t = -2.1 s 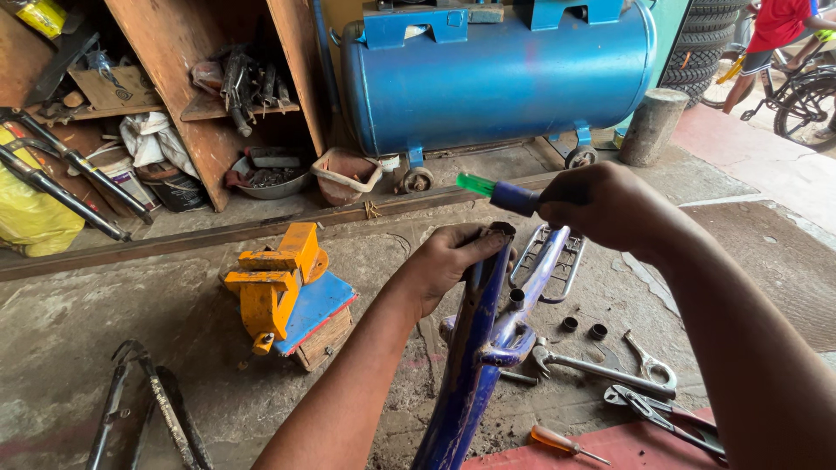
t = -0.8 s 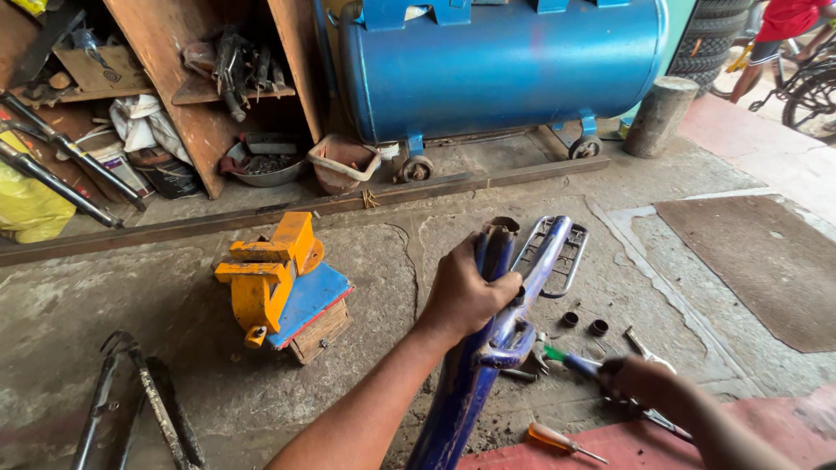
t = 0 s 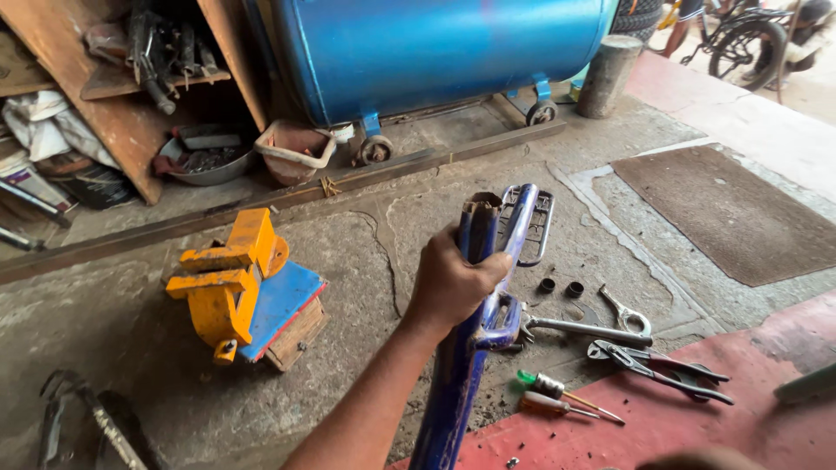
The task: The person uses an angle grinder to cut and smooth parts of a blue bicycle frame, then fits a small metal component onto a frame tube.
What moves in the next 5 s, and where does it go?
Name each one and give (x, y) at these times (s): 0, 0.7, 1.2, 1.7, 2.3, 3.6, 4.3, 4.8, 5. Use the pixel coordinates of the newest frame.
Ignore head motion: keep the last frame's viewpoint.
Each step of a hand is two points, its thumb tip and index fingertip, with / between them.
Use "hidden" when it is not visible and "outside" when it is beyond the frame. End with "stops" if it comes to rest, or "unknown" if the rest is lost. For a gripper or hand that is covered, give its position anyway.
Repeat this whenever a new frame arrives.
blue bicycle frame: (481, 337) (521, 334) (593, 250) (464, 303) (452, 304) (468, 360) (487, 364) (497, 372) (497, 372)
yellow angle grinder: hidden hidden hidden hidden outside (741, 469) outside (784, 450) (789, 440)
left hand: (502, 261)/(488, 270) (529, 292)/(508, 291) (591, 265)/(560, 246) (553, 277)/(521, 265) (607, 334)/(563, 288) (616, 452)/(584, 399) (615, 433)/(593, 377) outside outside
right hand: (603, 414)/(605, 410) (601, 402)/(599, 389) (619, 420)/(606, 398) (626, 435)/(612, 405) outside/(656, 431) outside/(739, 455) outside (764, 450)/(756, 440) (774, 425)/(758, 412)

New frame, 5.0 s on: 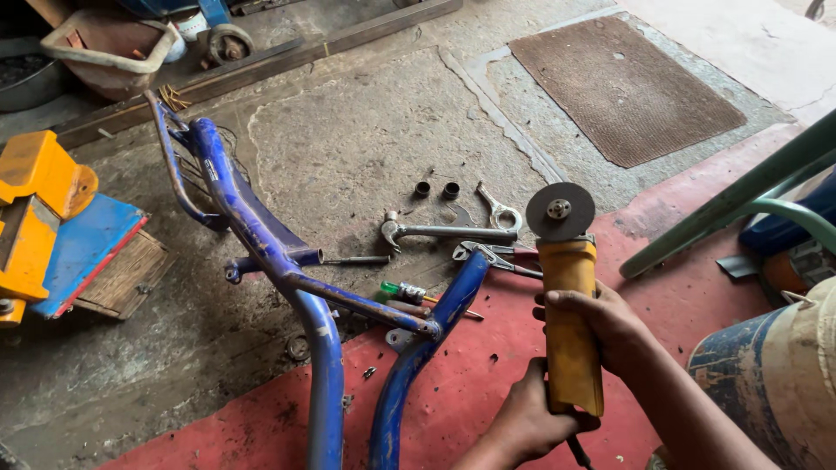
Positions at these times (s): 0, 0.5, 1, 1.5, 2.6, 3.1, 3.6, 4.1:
yellow angle grinder: (570, 307) (556, 315) (571, 331) (574, 330) stops
left hand: (596, 426)/(560, 374) (574, 415)/(542, 369) (445, 358)/(412, 334) (446, 356)/(416, 328) (448, 357)/(420, 330) stops
right hand: (554, 296)/(553, 286) (537, 308)/(549, 290) (549, 348)/(575, 293) (549, 347)/(575, 290) (541, 337)/(571, 283) (547, 343)/(573, 291) stops

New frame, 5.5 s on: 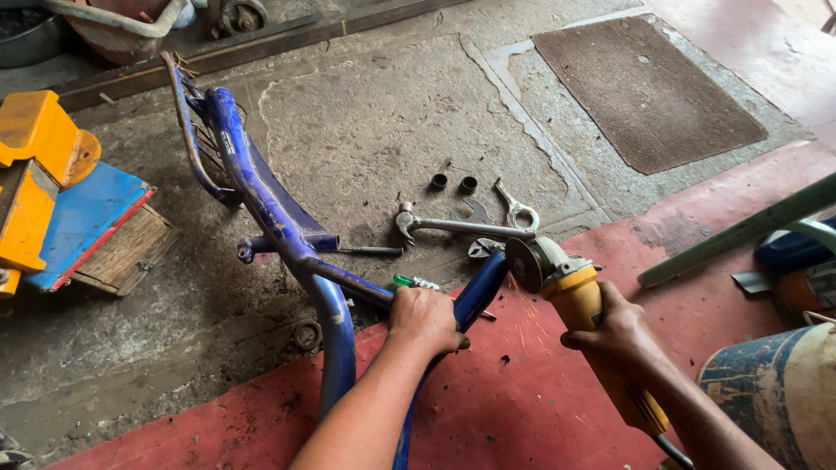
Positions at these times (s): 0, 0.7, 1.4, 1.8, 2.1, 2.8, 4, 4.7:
yellow angle grinder: (590, 324) (587, 313) (577, 301) (587, 307) (592, 330) (581, 309) (576, 306) (584, 320)
right hand: (566, 337)/(591, 289) (560, 326)/(584, 270) (553, 316)/(578, 269) (562, 327)/(588, 271) (569, 346)/(594, 283) (557, 324)/(582, 271) (552, 322)/(575, 270) (559, 333)/(586, 273)

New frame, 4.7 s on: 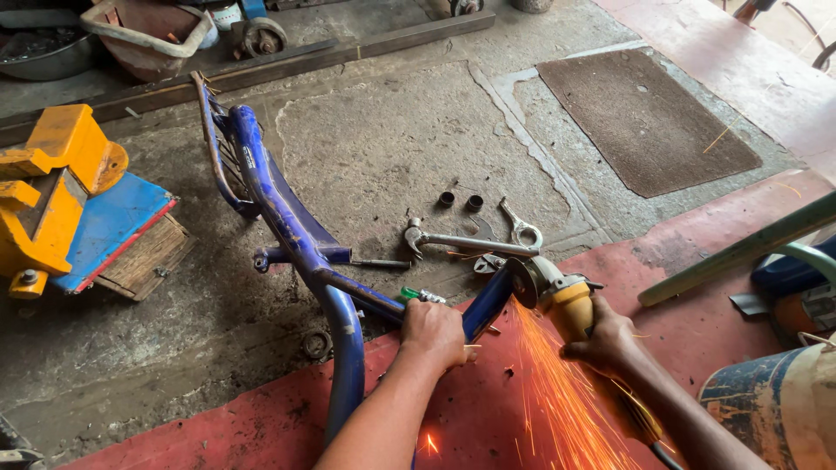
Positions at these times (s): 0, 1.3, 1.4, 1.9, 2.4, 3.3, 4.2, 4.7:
yellow angle grinder: (588, 339) (583, 323) (583, 329) (588, 341) (585, 345) (585, 349) (578, 307) (580, 312)
right hand: (563, 352)/(589, 294) (560, 340)/(581, 292) (562, 344)/(584, 293) (566, 357)/(595, 295) (565, 358)/(588, 297) (565, 362)/(584, 306) (556, 323)/(571, 283) (561, 327)/(576, 284)

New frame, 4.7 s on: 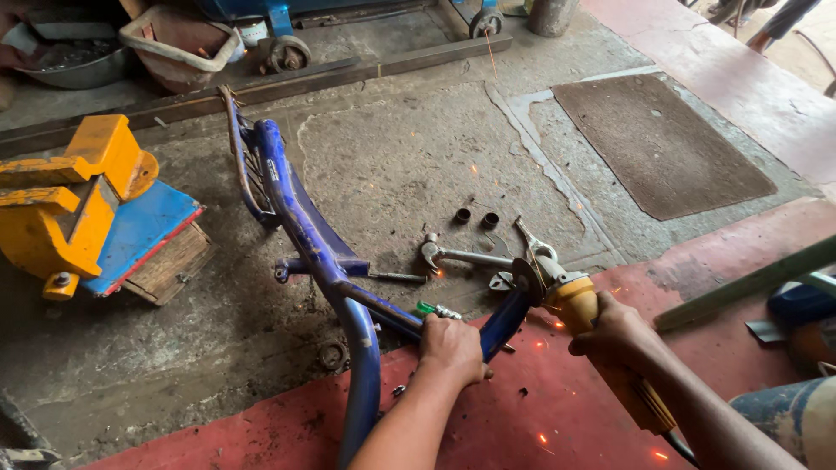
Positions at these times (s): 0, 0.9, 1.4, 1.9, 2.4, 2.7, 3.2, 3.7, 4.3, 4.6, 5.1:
blue bicycle frame: (340, 291) (338, 291) (340, 290) (322, 290) (289, 338) (254, 305) (303, 295) (390, 325) (380, 288) (320, 343) (317, 305)
yellow angle grinder: (596, 332) (585, 326) (602, 353) (648, 358) (587, 315) (575, 307) (574, 287) (576, 277) (609, 280) (615, 258) (513, 188)
left hand: (490, 379)/(464, 350) (488, 380)/(460, 351) (487, 376)/(463, 348) (478, 368)/(438, 339) (395, 330)/(355, 321) (376, 287)/(344, 292) (257, 264)/(263, 262) (333, 279)/(325, 286) (276, 261)/(262, 256) (194, 290)/(193, 276) (214, 254)/(133, 262)
right hand: (576, 347)/(591, 303) (567, 343)/(585, 298) (584, 371)/(598, 320) (615, 359)/(642, 325) (564, 319)/(581, 287) (550, 317)/(574, 282) (555, 314)/(575, 280) (560, 301)/(570, 266) (587, 308)/(603, 269) (568, 286)/(583, 246) (464, 207)/(490, 151)

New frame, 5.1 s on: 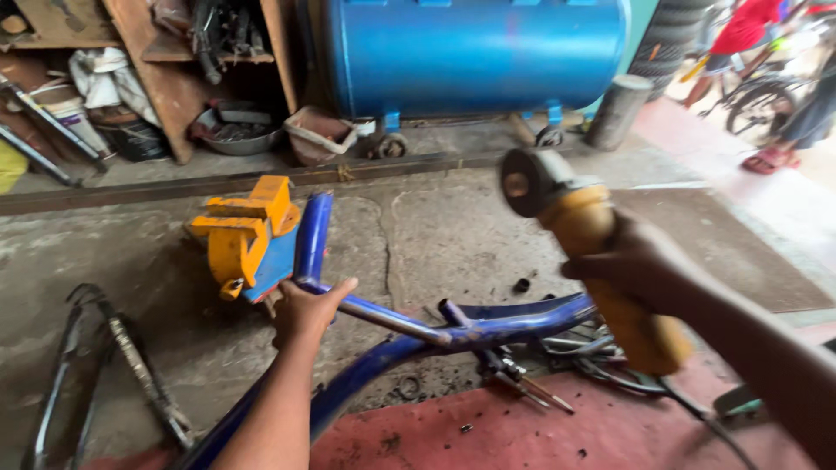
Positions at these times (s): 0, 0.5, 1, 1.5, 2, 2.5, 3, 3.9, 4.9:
blue bicycle frame: (415, 342) (430, 333) (423, 370) outside outside (336, 384) (422, 313) (491, 414) (471, 461)
yellow angle grinder: (604, 261) (510, 232) (515, 252) (471, 295) (506, 308) (568, 225) (680, 241) (704, 370) (644, 352)
left hand: (350, 286)/(288, 285) (372, 300)/(348, 308) (355, 328)/(373, 332) (349, 410)/(361, 424) (316, 417)/(340, 426) (259, 258)/(303, 284) (476, 254)/(469, 269) (539, 358)/(535, 380) (524, 409)/(516, 422)
right hand: (564, 271)/(584, 232) (481, 254)/(511, 210) (478, 262)/(497, 229) (448, 319)/(458, 276) (481, 327)/(493, 286) (540, 242)/(555, 210) (634, 249)/(658, 215) (674, 376)/(698, 334) (627, 375)/(630, 329)

